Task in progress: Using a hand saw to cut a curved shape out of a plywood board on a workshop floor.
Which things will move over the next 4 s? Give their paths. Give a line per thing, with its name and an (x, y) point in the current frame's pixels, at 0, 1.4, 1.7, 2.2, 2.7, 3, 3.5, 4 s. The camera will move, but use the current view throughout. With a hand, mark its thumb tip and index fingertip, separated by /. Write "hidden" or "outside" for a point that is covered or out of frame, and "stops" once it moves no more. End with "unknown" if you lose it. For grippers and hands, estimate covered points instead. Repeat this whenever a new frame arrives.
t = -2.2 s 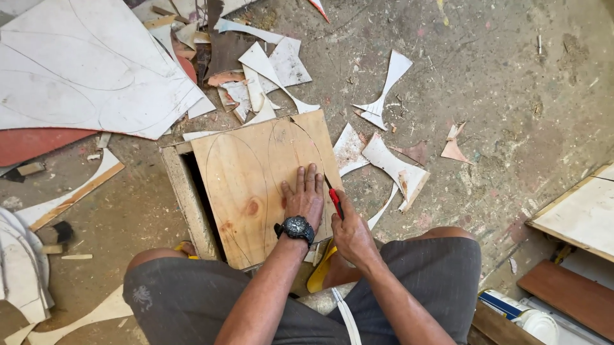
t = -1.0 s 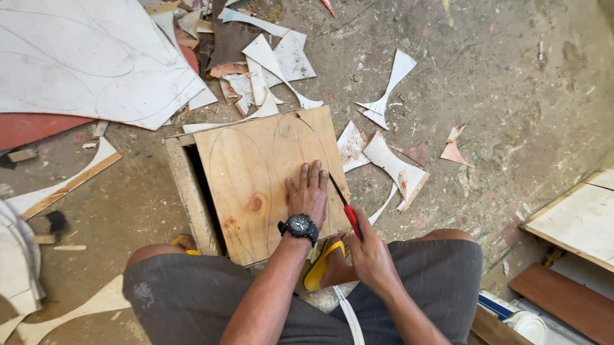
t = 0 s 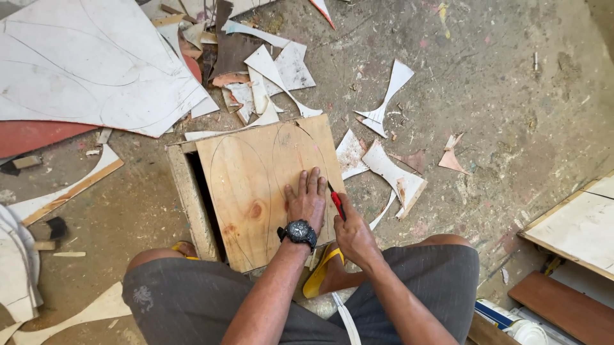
red-handled hand saw: (335, 198) (346, 213) (366, 250) (335, 198) (336, 195) (353, 235) (333, 197) (334, 195)
left hand: (312, 213)/(321, 180) (319, 199)/(321, 180) (321, 201)/(325, 181) (315, 202)/(324, 182) (316, 200)/(324, 181) (319, 199)/(321, 179) (311, 209)/(322, 183) (314, 205)/(323, 183)
right hand: (336, 218)/(335, 193) (353, 243)/(353, 212) (377, 287)/(376, 252) (336, 218)/(338, 193) (338, 217)/(339, 191) (360, 272)/(363, 238) (335, 217)/(335, 192) (335, 216)/(336, 190)

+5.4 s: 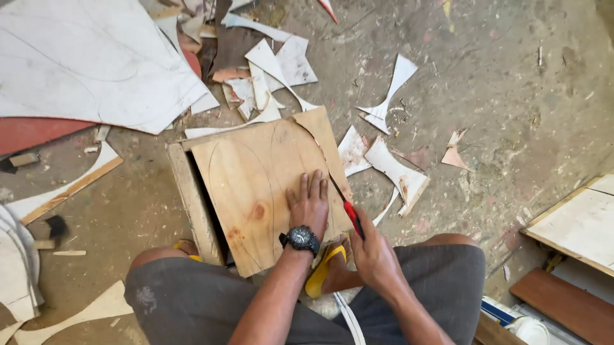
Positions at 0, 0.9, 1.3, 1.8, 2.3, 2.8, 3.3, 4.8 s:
red-handled hand saw: (348, 208) (339, 198) (367, 244) (338, 200) (340, 200) (344, 212) (337, 201) (334, 189)
left hand: (319, 201)/(322, 181) (317, 215)/(323, 181) (312, 213)/(321, 182) (312, 215)/(320, 183) (314, 207)/(323, 185) (317, 204)/(321, 182) (311, 210)/(322, 184) (316, 201)/(324, 185)
right hand: (354, 236)/(355, 207) (344, 219)/(345, 194) (372, 280)/(372, 244) (337, 220)/(337, 195) (341, 222)/(343, 197) (348, 236)/(349, 209) (337, 222)/(339, 196) (336, 205)/(339, 183)

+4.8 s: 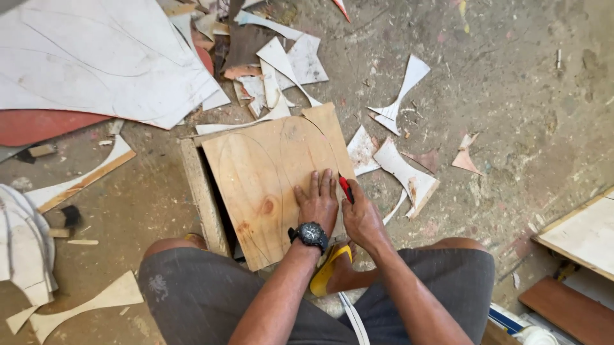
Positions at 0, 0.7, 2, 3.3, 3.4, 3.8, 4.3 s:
red-handled hand saw: (343, 184) (351, 239) (375, 239) (348, 198) stops
left hand: (324, 195)/(333, 180) (322, 202)/(331, 178) (321, 210)/(330, 178) (321, 209)/(328, 178) (323, 214)/(328, 178) (324, 218)/(327, 182) (322, 204)/(329, 178)
right hand: (345, 201)/(348, 179) (358, 273)/(359, 237) (381, 273)/(380, 239) (349, 218)/(350, 192) stops

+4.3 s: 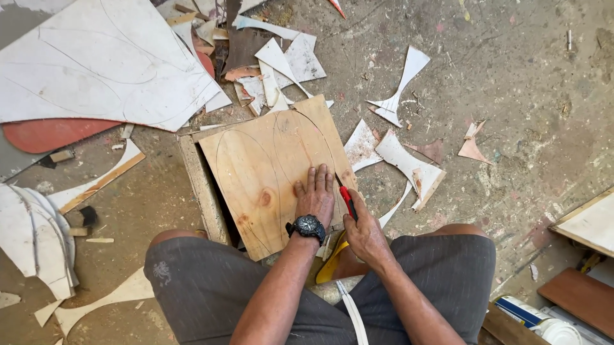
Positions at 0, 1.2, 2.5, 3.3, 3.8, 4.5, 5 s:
red-handled hand saw: (344, 194) (372, 239) (343, 194) (344, 186) (340, 187) (354, 212) (347, 199)
right hand: (344, 217)/(346, 189) (380, 275)/(383, 245) (342, 214)/(346, 191) (341, 207)/(346, 183) (340, 208)/(344, 183) (354, 232)/(358, 213) (345, 223)/(348, 198)

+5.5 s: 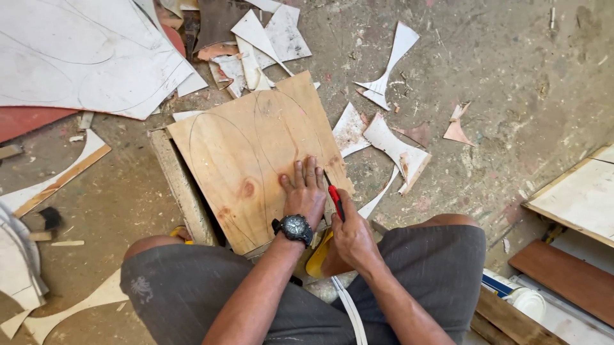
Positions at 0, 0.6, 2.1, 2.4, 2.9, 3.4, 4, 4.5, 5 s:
red-handled hand saw: (333, 192) (328, 185) (330, 179) (357, 212) (353, 221) (345, 209) (338, 201) (334, 197) (335, 196)
left hand: (310, 189)/(318, 168) (310, 188)/(316, 169) (311, 183)/(317, 167) (310, 189)/(315, 165) (309, 188)/(315, 164) (312, 187)/(316, 164) (314, 204)/(314, 167) (308, 184)/(309, 177) (310, 178)/(309, 180)
right hand: (334, 215)/(336, 190) (327, 203)/(330, 180) (331, 202)/(335, 178) (366, 253)/(370, 218) (359, 259)/(364, 223) (353, 238)/(353, 206) (340, 224)/(338, 194) stops

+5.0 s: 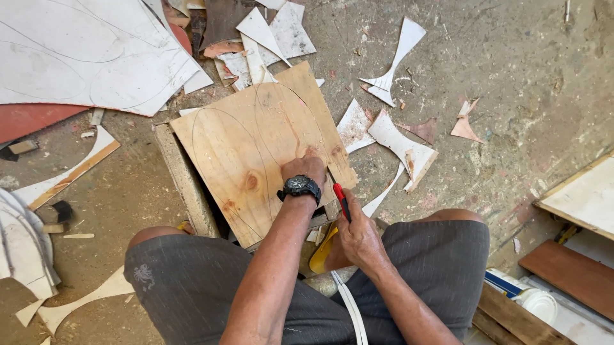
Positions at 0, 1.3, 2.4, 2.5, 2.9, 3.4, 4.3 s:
red-handled hand saw: (338, 191) (351, 214) (338, 198) (339, 199) (337, 195) (338, 193) (351, 221)
left hand: (313, 172)/(313, 175) (320, 171)/(307, 158) (320, 172)/(307, 162) (318, 175)/(306, 163) (316, 174)/(306, 161) (318, 176)/(306, 156) (317, 174)/(307, 152)
right hand: (339, 217)/(340, 187) (360, 249)/(358, 212) (341, 223)/(343, 195) (344, 223)/(345, 196) (344, 223)/(344, 194) (338, 220)/(339, 191) (358, 258)/(358, 221)

